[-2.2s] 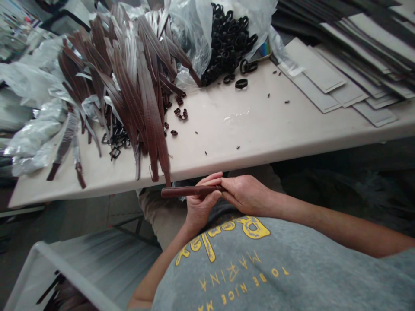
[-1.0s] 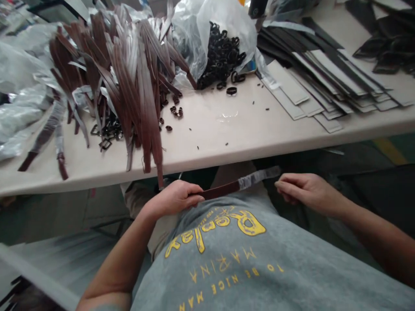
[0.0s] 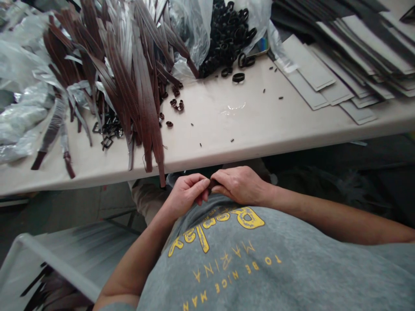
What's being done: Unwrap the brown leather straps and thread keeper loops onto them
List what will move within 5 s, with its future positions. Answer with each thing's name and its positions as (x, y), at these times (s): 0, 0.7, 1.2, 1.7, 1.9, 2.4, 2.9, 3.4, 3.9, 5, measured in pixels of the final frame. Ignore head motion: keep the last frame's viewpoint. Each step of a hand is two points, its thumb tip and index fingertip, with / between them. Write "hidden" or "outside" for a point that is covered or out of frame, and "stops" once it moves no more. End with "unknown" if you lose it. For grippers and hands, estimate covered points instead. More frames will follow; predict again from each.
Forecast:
brown leather strap with plastic sleeve: (212, 183) (216, 181) (221, 163) (215, 151) (201, 156) (200, 170) (203, 177) (205, 180) (202, 186) (195, 184)
small brown keeper loop: hidden hidden hidden (179, 136) (185, 153) (193, 169) (195, 175) (190, 177) (193, 184) (188, 182)
left hand: (212, 180)/(208, 193) (212, 184)/(213, 181) (174, 129)/(178, 124) (177, 135)/(181, 132) (182, 152)/(186, 152) (201, 178)/(199, 165) (201, 179)/(200, 170) (189, 179)/(189, 171) (193, 189)/(193, 178) (185, 184)/(187, 178)
right hand: (210, 188)/(215, 185) (216, 184)/(223, 188) (224, 166)/(232, 175) (219, 155)/(223, 166) (204, 161)/(211, 170) (198, 177)/(205, 181) (205, 183)/(210, 184) (212, 190)/(219, 185) (208, 193)/(218, 200) (200, 186)/(209, 199)

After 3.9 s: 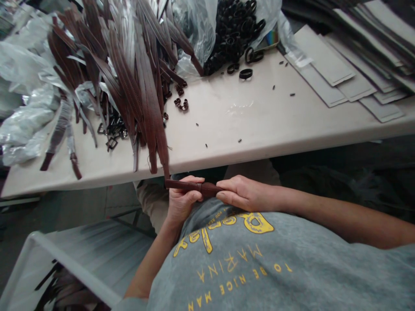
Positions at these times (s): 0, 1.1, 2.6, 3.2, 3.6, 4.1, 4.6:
brown leather strap with plastic sleeve: (209, 189) (203, 188) (205, 189) (210, 192) (221, 181) (188, 175) (27, 127)
small brown keeper loop: (199, 187) (194, 185) (197, 185) (180, 192) (145, 182) (106, 168) hidden
left hand: (199, 193)/(199, 181) (191, 188)/(192, 180) (195, 187)/(195, 182) (207, 195)/(205, 189) (174, 182)/(175, 174) (163, 188)/(161, 174) outside
right hand: (215, 197)/(226, 204) (207, 190)/(216, 203) (212, 196)/(221, 201) (216, 201)/(221, 199) (232, 196)/(228, 192) (203, 183)/(197, 178) (237, 142)/(236, 141)

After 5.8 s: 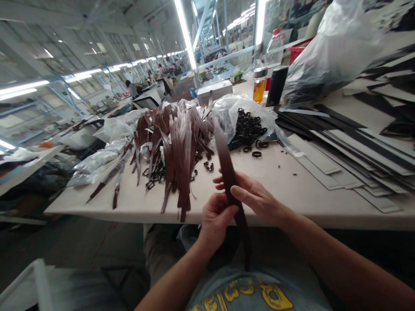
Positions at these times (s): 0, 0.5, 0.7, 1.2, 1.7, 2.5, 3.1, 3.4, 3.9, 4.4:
brown leather strap: (231, 188) (253, 208) (251, 220) (224, 221) (230, 218) (235, 208) (229, 197) (224, 201) (225, 215) (218, 220)
small brown keeper loop: hidden hidden hidden hidden hidden hidden (216, 190) (216, 197) (222, 212) hidden
left hand: (238, 207)/(232, 205) (191, 199)/(211, 187) (202, 204)/(203, 202) (218, 215)/(214, 203) (226, 223)/(231, 215) (196, 173)/(199, 175) (215, 189)/(215, 187) (214, 196)/(215, 191) (222, 213)/(224, 207) (211, 218)/(213, 215)
right hand: (229, 188)/(217, 175) (275, 209)/(254, 200) (269, 227)/(254, 216) (223, 226)/(226, 225) (233, 220)/(238, 228) (237, 210)/(242, 219) (230, 200)/(235, 208) (226, 205)/(230, 212) (226, 218)/(232, 227) (221, 225)/(226, 234)

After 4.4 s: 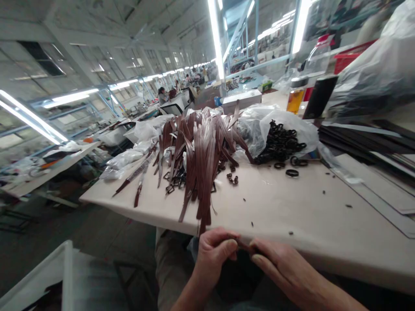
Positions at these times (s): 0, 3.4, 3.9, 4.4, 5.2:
brown leather strap: (245, 245) hidden hidden (266, 279) (218, 224)
translucent plastic sleeve: hidden (185, 157) (174, 156) (172, 203) (216, 236)
left hand: (237, 241)/(239, 238) (185, 163)/(185, 162) (172, 156)/(173, 157) (172, 212)/(170, 207) (229, 257)/(222, 234)

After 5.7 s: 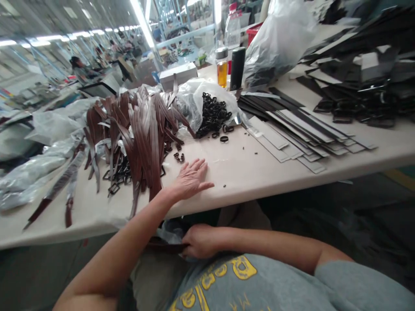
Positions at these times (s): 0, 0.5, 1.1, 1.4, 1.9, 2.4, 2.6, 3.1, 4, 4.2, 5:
brown leather strap: (172, 249) (166, 238) (159, 224) (167, 214) (183, 247) (181, 246) (178, 239) (158, 248) (169, 234) (170, 238) (173, 239)
translucent plastic sleeve: (174, 238) (198, 235) (166, 241) (145, 244) (137, 237) (140, 238) (148, 237) (119, 250) (159, 236) (158, 239) (159, 231)
left hand: (215, 184)/(211, 165) (202, 218)/(205, 211) (183, 249)/(187, 247) (145, 239)/(148, 242) (136, 232)/(138, 238) (137, 234)/(141, 235) (153, 232)/(156, 232) (139, 249)/(148, 241) (174, 236)/(173, 222) (169, 241)/(165, 223) (162, 242)/(166, 227)
right hand: (183, 257)/(186, 255) (181, 227)/(184, 234) (157, 234)/(160, 239) (170, 227)/(173, 234) (191, 255)/(205, 257) (190, 248)/(202, 250) (180, 244)/(190, 245) (168, 248)/(181, 253) (165, 232)/(180, 243) (170, 239)/(186, 246) (184, 247)/(199, 256)

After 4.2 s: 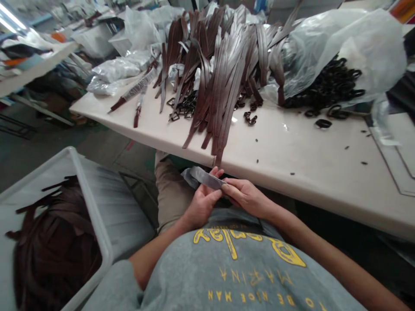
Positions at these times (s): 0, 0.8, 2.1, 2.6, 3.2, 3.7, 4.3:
brown leather strap: (217, 183) (219, 185) (226, 176) (230, 186) (231, 187) (234, 189) (238, 193)
translucent plastic sleeve: (207, 178) (210, 172) (226, 181) (225, 182) (232, 189) (238, 192) (248, 199)
left hand: (216, 185)/(214, 170) (214, 182)/(217, 174) (228, 176)/(232, 178) (203, 162)/(206, 162) (220, 173)/(226, 178) (210, 167)/(211, 174) (228, 186)/(227, 183)
right hand: (222, 185)/(227, 198) (228, 198)/(233, 212) (231, 195)/(232, 204) (240, 195)/(244, 209) (232, 193)/(240, 207) (245, 200)/(250, 210) (251, 198)/(257, 212)

